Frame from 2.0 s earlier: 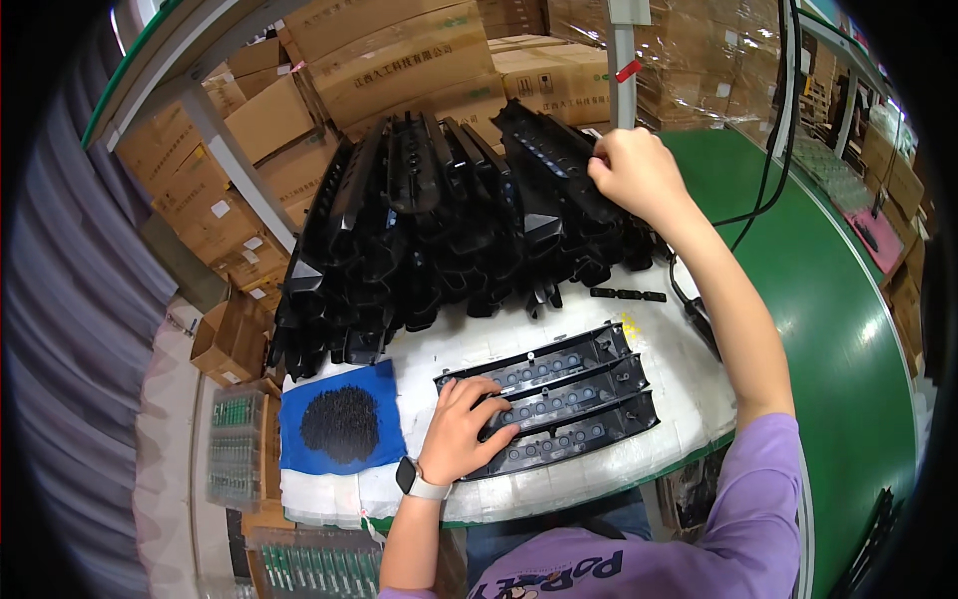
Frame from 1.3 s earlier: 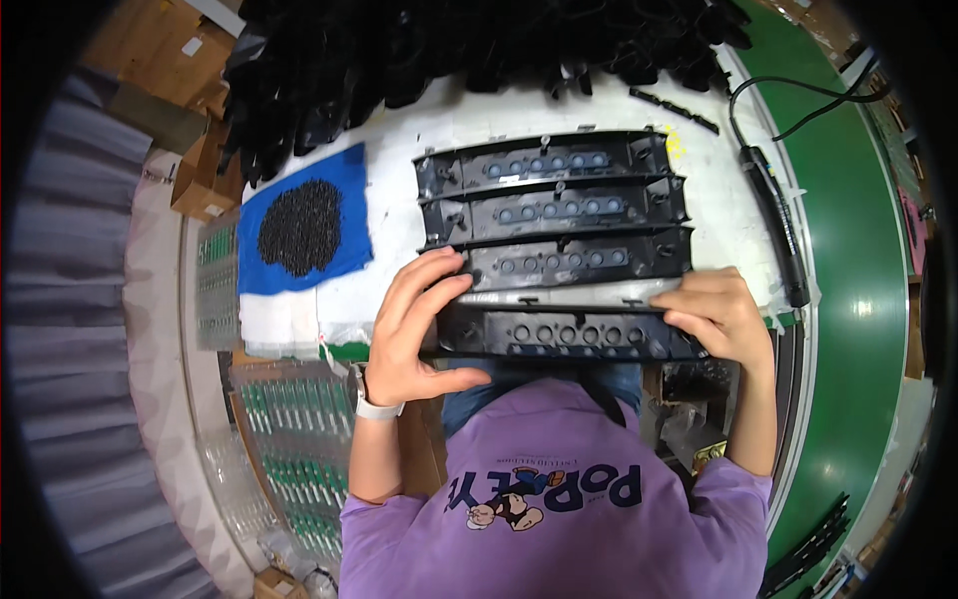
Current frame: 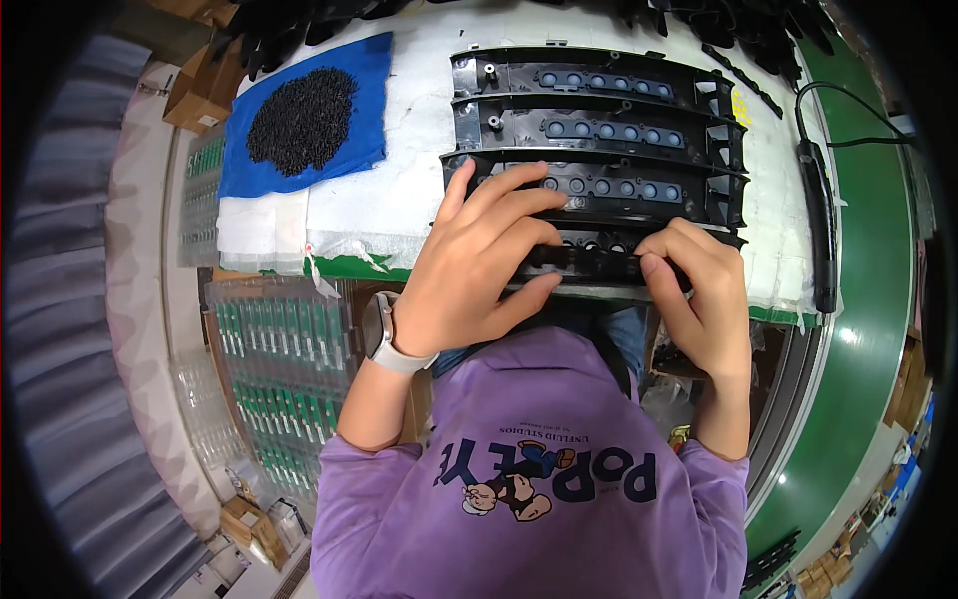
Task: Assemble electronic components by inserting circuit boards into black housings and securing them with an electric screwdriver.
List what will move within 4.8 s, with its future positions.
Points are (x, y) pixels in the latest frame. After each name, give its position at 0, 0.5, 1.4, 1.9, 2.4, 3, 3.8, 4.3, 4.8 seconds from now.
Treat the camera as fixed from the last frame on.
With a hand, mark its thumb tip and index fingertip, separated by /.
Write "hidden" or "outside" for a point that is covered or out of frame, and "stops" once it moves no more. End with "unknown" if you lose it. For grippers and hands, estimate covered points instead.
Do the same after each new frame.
black plastic housing: (593, 255) (595, 252) (615, 247) (642, 256) (603, 228) stops
black plastic housing: (596, 187) (595, 186) (600, 167) stops
black plastic housing: (599, 132) (599, 131) (601, 111) stops
green circuit board: hidden hidden hidden hidden hidden hidden hidden (313, 418) (289, 413)
left hand: (541, 277)/(551, 245) (547, 280)/(550, 250) (541, 282)/(537, 243) (572, 284)/(570, 242) (554, 287)/(542, 239) (561, 273)/(539, 217) (322, 414)/(306, 413) (329, 413)/(315, 415) (305, 417)/(291, 418)
right hand: (654, 263)/(651, 259) (653, 269)/(659, 248) (604, 445)/(610, 429) (552, 357)/(575, 359) (774, 596)/outside (610, 257)/(611, 186) (440, 359)/(417, 345) (467, 382)/(452, 370) (461, 396)/(448, 392)

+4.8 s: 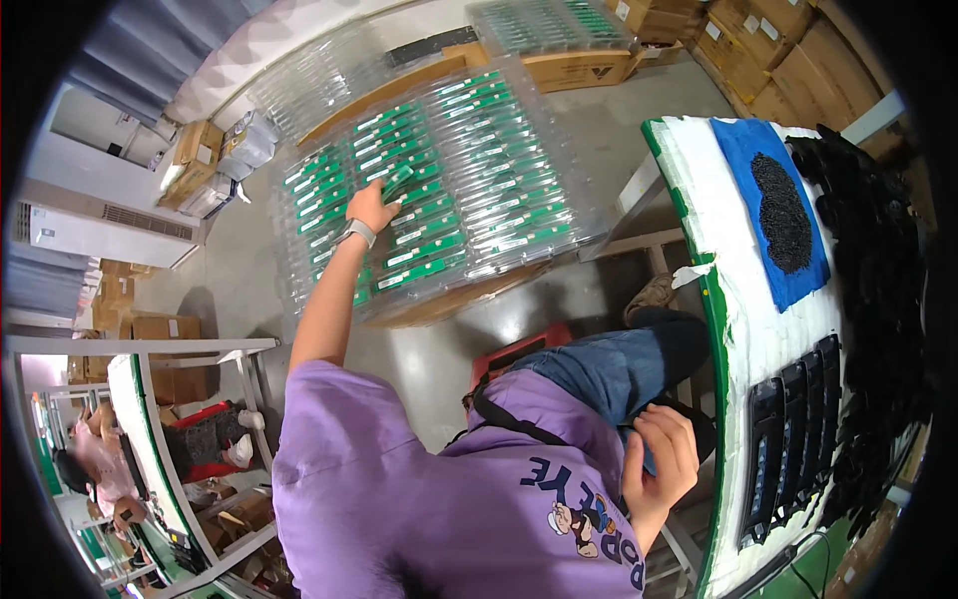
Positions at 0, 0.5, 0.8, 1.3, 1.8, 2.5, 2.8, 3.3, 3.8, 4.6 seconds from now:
green circuit board: hidden hidden hidden hidden (798, 445) (848, 447) (820, 412) (819, 416) stops
green circuit board: hidden hidden hidden hidden (790, 421) (867, 367) (849, 364) (842, 390) (845, 389) (804, 433)
green circuit board: hidden hidden hidden hidden (780, 415) (882, 353) (858, 348) (844, 381) (828, 393) (854, 366)
green circuit board: (392, 183) (381, 160) (394, 173) (382, 141) (764, 402) (874, 331) (853, 337) (842, 362) (840, 364) (847, 344)
left hand: (395, 205)/(385, 187) (384, 179)/(373, 164) (394, 192)/(385, 168) (391, 161)/(380, 148) (762, 452)/(768, 435) (856, 396)/(858, 376) (843, 369)/(847, 360) (829, 404)/(841, 384) (830, 400)/(841, 382) (846, 375)/(847, 365)
right hand: (637, 433)/(642, 423) (623, 427)/(628, 418) (617, 425)/(623, 419) (610, 427)/(617, 418) (763, 470)/(787, 466) (838, 473)/(839, 472) (819, 433)/(822, 431) (819, 436)/(820, 440) (833, 406)/(842, 404) (800, 458)/(806, 454)

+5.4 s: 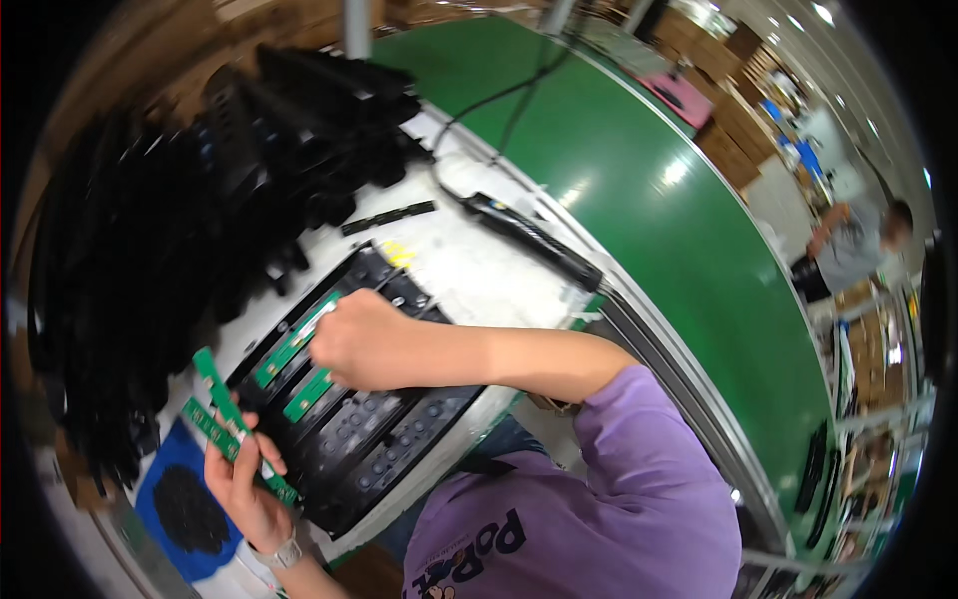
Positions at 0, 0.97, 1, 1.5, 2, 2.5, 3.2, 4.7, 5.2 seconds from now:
green circuit board: (232, 416) (230, 379) (229, 377) (322, 414) (356, 418) stops
green circuit board: (222, 437) (239, 426) (240, 423) (199, 427) (216, 474) (225, 471) (397, 459) (393, 447) (396, 449)
small black screws: hidden hidden hidden hidden hidden hidden hidden (174, 507) (188, 479)
left hand: (247, 437)/(229, 401) (256, 433)/(234, 412) (255, 432)/(231, 412) (189, 457)/(219, 418) (192, 454)/(206, 426) (179, 471)/(200, 395) (159, 511)/(155, 425) (172, 508)/(169, 506) (170, 476)/(176, 467)
right hand: (341, 372)/(349, 358) (241, 414)/(249, 412) (240, 415)/(247, 414) (334, 407)/(321, 402) (375, 401)/(384, 396) (284, 468)/(265, 464) (425, 446)/(420, 443) (438, 390)/(446, 380) (520, 237)/(526, 204)

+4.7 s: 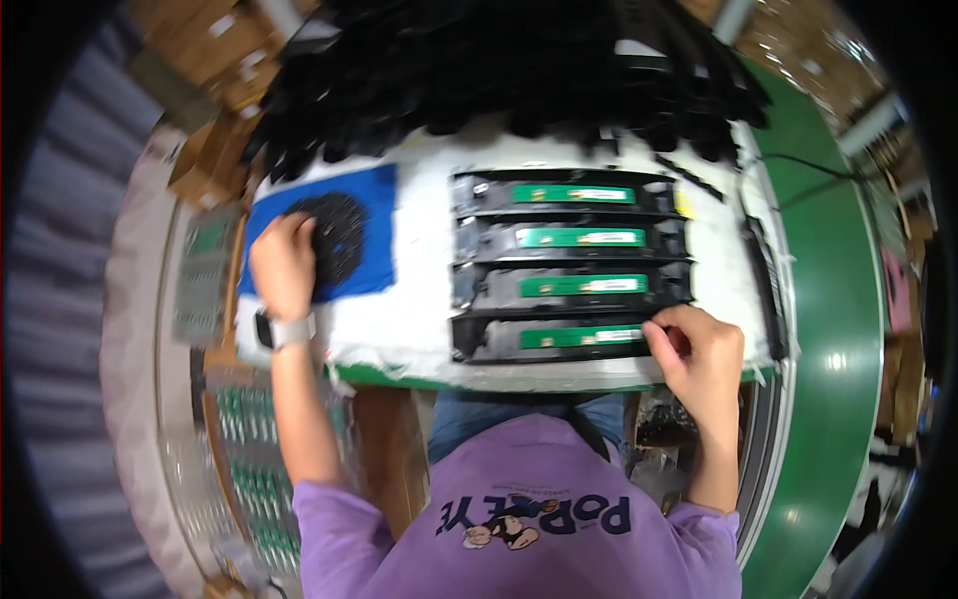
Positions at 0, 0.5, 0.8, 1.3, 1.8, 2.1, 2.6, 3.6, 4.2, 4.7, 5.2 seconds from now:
black electric screwdriver: (766, 285) (770, 281) (795, 254) (774, 79) (730, 71) (725, 72) (719, 73) (702, 68) (662, 73) (647, 79) (667, 76)
small black screws: (307, 225) (364, 210) (450, 208) (514, 193) (512, 194) (518, 197) (522, 202) hidden hidden hidden hidden
left hand: (305, 223)/(302, 221) (347, 193)/(365, 191) (443, 189)/(457, 190) (504, 175)/(529, 190) (507, 187)/(514, 194) (517, 191)/(521, 199) (521, 206)/(523, 212) (512, 182)/(531, 188) (535, 215)/(552, 205) (531, 222)/(553, 211) (539, 170)/(555, 177)
right hand: (657, 326)/(667, 325) (762, 282)/(778, 264) (799, 246)/(779, 220) (732, 36)/(709, 19) (688, 29)/(662, 25) (680, 38)/(658, 32) (678, 24)/(654, 28) (670, 39)/(660, 26) (611, 90)/(602, 60) (587, 98)/(594, 82) (620, 79)/(618, 66)

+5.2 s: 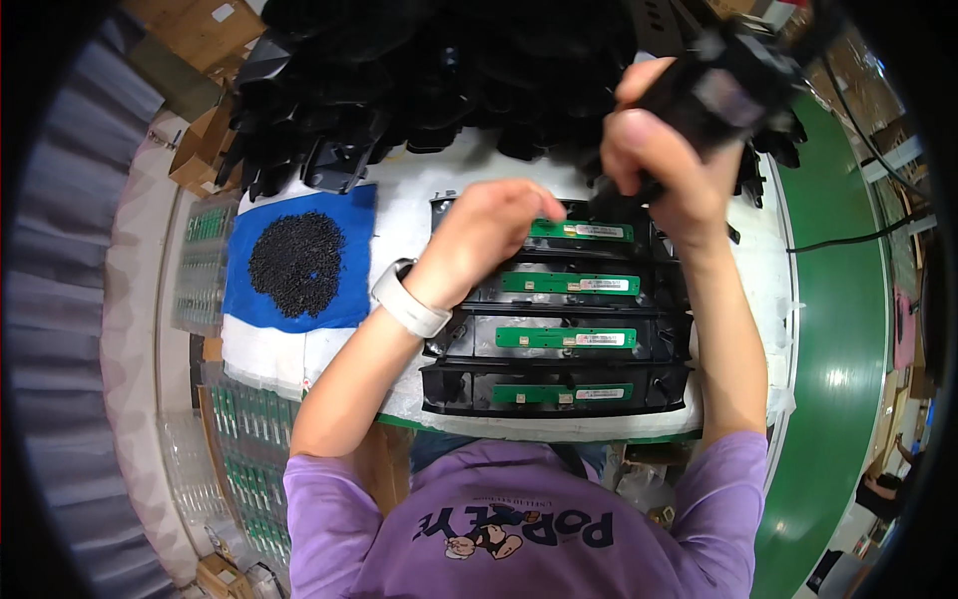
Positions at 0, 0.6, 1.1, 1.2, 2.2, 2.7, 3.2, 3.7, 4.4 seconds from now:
black electric screwdriver: (692, 117) (712, 178) (754, 178) (754, 180) (755, 191) (786, 144) (774, 137) (742, 125) (734, 145)
small black screws: hidden (535, 259) (560, 232) (564, 238) (568, 258) (508, 252) hidden hidden hidden
left hand: (528, 203)/(547, 210) (540, 212)/(587, 227) (542, 226)/(562, 242) (546, 230)/(563, 247) (557, 253)/(570, 267) (513, 248)/(521, 261) (459, 197)/(507, 224) (435, 188)/(453, 176) (487, 195)/(500, 193)
right hand: (629, 113)/(629, 91) (787, 159)/(725, 74) (861, 158)/(807, 73) (864, 171)/(806, 79) (837, 149)/(783, 87) (746, 105)/(717, 69) (766, 84)/(732, 91) (686, 123)/(689, 119) (694, 122)/(680, 101)

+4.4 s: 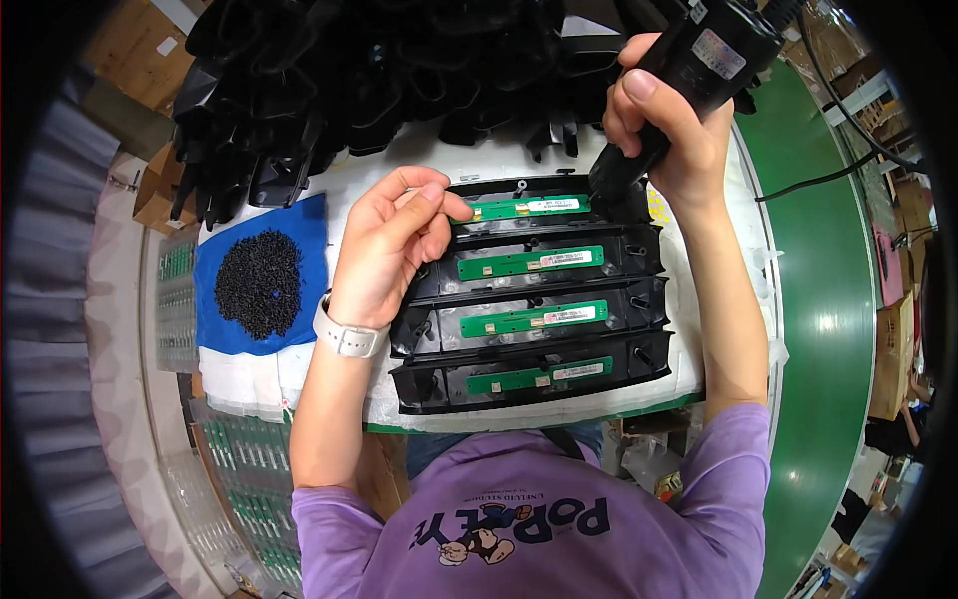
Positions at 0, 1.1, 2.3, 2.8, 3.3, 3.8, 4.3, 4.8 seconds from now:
black electric screwdriver: (681, 93) (730, 105) (711, 109) (582, 62) (539, 67) (542, 81) (706, 108) (683, 104)
small black screws: hidden (452, 222) hidden hidden hidden hidden (502, 238) (514, 247)
left hand: (433, 183)/(446, 179) (446, 220)/(459, 207) (402, 183)/(437, 183) (373, 159)/(404, 159) (410, 167)/(429, 172) (431, 175)/(440, 188) (495, 225)/(494, 243) (507, 249)/(491, 250)
right hand: (634, 74)/(618, 56) (728, 63)/(685, 70) (707, 59)/(647, 58) (527, 59)/(503, 42) (468, 81)/(483, 78) (467, 103)/(479, 85) (815, 71)/(736, 8) (741, 31)/(674, 4)

